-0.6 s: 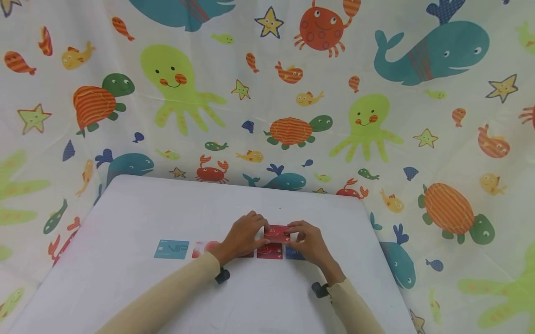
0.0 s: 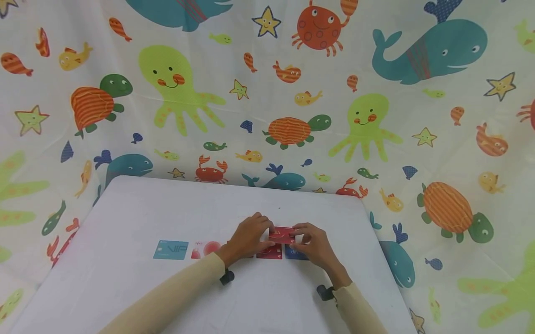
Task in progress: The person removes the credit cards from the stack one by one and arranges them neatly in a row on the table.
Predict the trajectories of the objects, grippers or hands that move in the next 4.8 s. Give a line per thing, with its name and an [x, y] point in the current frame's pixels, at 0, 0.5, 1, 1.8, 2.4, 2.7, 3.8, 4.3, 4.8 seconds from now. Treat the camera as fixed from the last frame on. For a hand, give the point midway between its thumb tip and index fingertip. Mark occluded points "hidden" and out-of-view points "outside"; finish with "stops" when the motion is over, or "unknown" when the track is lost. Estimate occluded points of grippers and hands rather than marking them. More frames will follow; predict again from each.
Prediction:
red VIP card: [283, 235] [287, 236] [291, 238] [297, 240] [302, 240] [304, 242] [313, 247] [316, 249] [318, 251]
left hand: [271, 239] [275, 241] [280, 241] [284, 242] [289, 244] [291, 244] [300, 249] [302, 250] [305, 251]
right hand: [284, 239] [289, 241] [294, 242] [300, 243] [305, 244] [307, 245] [316, 251] [319, 253] [323, 254]

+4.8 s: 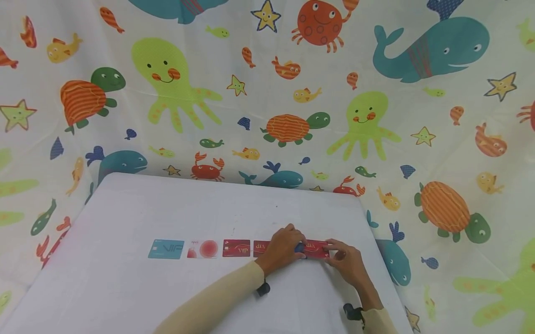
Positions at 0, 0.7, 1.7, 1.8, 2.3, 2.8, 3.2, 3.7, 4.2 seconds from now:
left hand: [303, 250] [307, 253] [309, 253] [309, 253] [309, 253] [308, 253] [308, 254] [304, 247] [298, 236]
right hand: [320, 253] [324, 256] [325, 255] [325, 255] [325, 254] [325, 253] [325, 255] [324, 244] [314, 234]

